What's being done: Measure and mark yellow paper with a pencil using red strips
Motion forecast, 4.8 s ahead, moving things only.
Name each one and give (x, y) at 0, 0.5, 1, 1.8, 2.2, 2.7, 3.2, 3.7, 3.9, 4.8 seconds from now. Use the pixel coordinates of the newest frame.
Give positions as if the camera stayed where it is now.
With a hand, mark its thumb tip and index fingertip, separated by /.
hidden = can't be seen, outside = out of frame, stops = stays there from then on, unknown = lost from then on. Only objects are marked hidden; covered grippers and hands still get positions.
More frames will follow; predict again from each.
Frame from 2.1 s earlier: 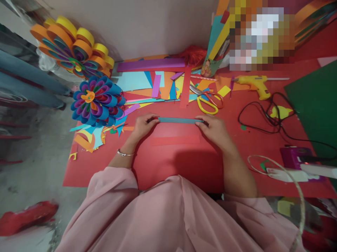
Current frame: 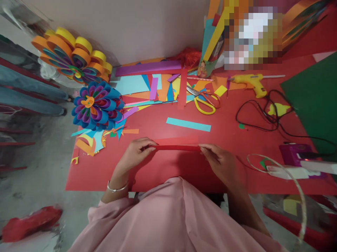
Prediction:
left hand: (154, 147)/(157, 148) (153, 153)/(157, 150) (154, 156)/(155, 148) (154, 158)/(151, 149) (154, 156)/(152, 150) (131, 150)/(136, 155) (129, 144)/(135, 151) (131, 146)/(138, 151) (147, 148)/(147, 147) (170, 158)/(167, 152)
right hand: (203, 148)/(198, 147) (198, 151)/(195, 148) (199, 153)/(198, 144) (202, 155)/(200, 151) (201, 156)/(199, 151) (205, 155)/(203, 150) (206, 153)/(203, 149) (207, 154)/(203, 149) (203, 150)/(201, 144) (197, 154)/(198, 147)

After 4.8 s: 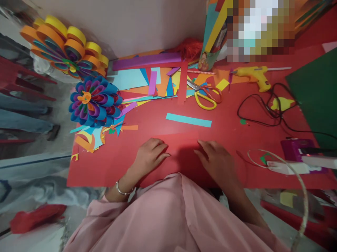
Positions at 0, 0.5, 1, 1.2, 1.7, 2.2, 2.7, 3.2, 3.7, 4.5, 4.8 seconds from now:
red paper strip: (180, 150) (182, 153) (182, 155) (182, 155) (180, 149) (191, 80) (191, 85) stops
stack of red paper strips: (175, 137) (175, 137) (175, 137) (175, 137) (175, 137) (175, 137) (177, 138) (179, 143) (181, 140) (175, 125) (190, 131)
left hand: (170, 154)/(167, 148) (176, 159)/(173, 155) (175, 160)/(173, 157) (175, 161)/(174, 156) (169, 149)/(166, 153) (163, 128)/(162, 123) (161, 141)/(160, 138) (161, 142)/(161, 142) (161, 138)/(163, 138) (179, 127)/(186, 129) (194, 137)/(197, 143)
right hand: (198, 150)/(198, 143) (196, 157)/(194, 150) (196, 157)/(196, 157) (196, 158)/(193, 156) (193, 154)/(190, 157) (194, 96)/(195, 102) (195, 138)/(194, 132) (196, 142)/(197, 144) (204, 142)/(199, 141) (185, 147)/(186, 154) (204, 132)/(202, 130)

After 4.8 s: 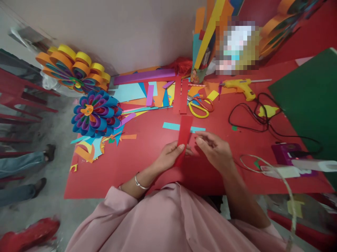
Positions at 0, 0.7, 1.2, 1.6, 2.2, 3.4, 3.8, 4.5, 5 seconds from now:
stack of red paper strips: (183, 139) (187, 148) (186, 151) (187, 151) stops
left hand: (187, 145)/(191, 150) (191, 149)/(192, 151) (194, 153)/(194, 147) (192, 153)/(198, 149) (194, 155)/(193, 150) (197, 158)/(194, 153) (196, 158)/(194, 153) (195, 160)/(195, 156) (196, 159)/(194, 153)
right hand: (197, 139)/(195, 138) (189, 141)/(192, 141) (194, 139)/(194, 140) (196, 141)/(196, 141) (203, 141)/(199, 142) (195, 140)/(198, 145) (204, 142)/(197, 140) (189, 140)/(196, 143) (201, 139)/(197, 140)

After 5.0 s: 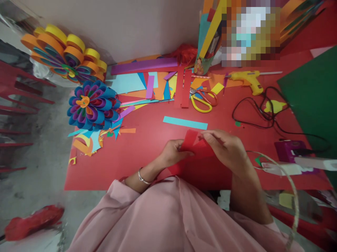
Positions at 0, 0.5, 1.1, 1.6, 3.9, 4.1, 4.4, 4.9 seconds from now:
stack of red paper strips: (191, 146) (193, 147) (194, 147) (196, 149) (198, 186) (204, 175) (185, 156) (182, 144)
left hand: (198, 155)/(196, 149) (197, 156)/(195, 150) (196, 155)/(194, 150) (195, 155)/(193, 151) (199, 171)/(189, 174) (193, 164)/(189, 168) (172, 153)/(170, 158) (165, 146)/(165, 145)
right hand: (204, 134)/(199, 135) (203, 134)/(199, 128) (207, 135)/(201, 127) (201, 132)/(199, 132) (178, 192)/(170, 188) (193, 182)/(188, 169) (203, 157)/(196, 153) (205, 144)/(197, 142)

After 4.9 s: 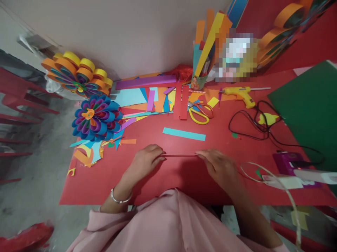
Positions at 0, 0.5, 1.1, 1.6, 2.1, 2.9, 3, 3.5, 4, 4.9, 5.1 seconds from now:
left hand: (164, 157)/(165, 156) (162, 155)/(164, 155) (161, 155)/(164, 154) (161, 155)/(163, 155) (160, 157)/(163, 156) (160, 157)/(163, 156) (160, 157)/(163, 157) (179, 160)/(182, 156) stops
right hand: (204, 156)/(195, 154) (201, 158)/(196, 155) (200, 158)/(196, 156) (199, 158)/(195, 156) (199, 159)/(195, 156) (200, 161)/(195, 158) (200, 161)/(195, 158) (198, 159)/(192, 157) (198, 160)/(191, 156) (193, 163)/(184, 153) (191, 159)/(191, 152)

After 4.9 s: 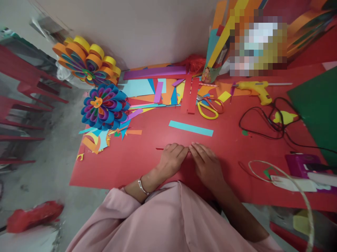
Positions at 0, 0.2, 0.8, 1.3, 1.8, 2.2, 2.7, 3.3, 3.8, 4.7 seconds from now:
stack of red paper strips: (188, 150) (189, 152) (178, 151) (185, 152) (184, 154) (182, 153) (147, 129) (137, 103) (137, 103) (136, 112)
left hand: (184, 153)/(188, 150) (183, 153)/(188, 150) (157, 149)/(161, 147) (181, 156)/(183, 149) (179, 153)/(180, 154) (175, 153)/(176, 154) (143, 132)/(146, 140) (134, 110)/(133, 107) (134, 110)/(134, 110) (198, 103)/(184, 96)
right hand: (198, 157)/(190, 147) (197, 153)/(197, 147) (197, 153)/(195, 152) (198, 154)/(194, 153) (197, 154)/(194, 153) (196, 156)/(195, 149) (191, 155)/(188, 149) (187, 154)/(183, 153) (188, 155)/(182, 153) (195, 133)/(193, 129)

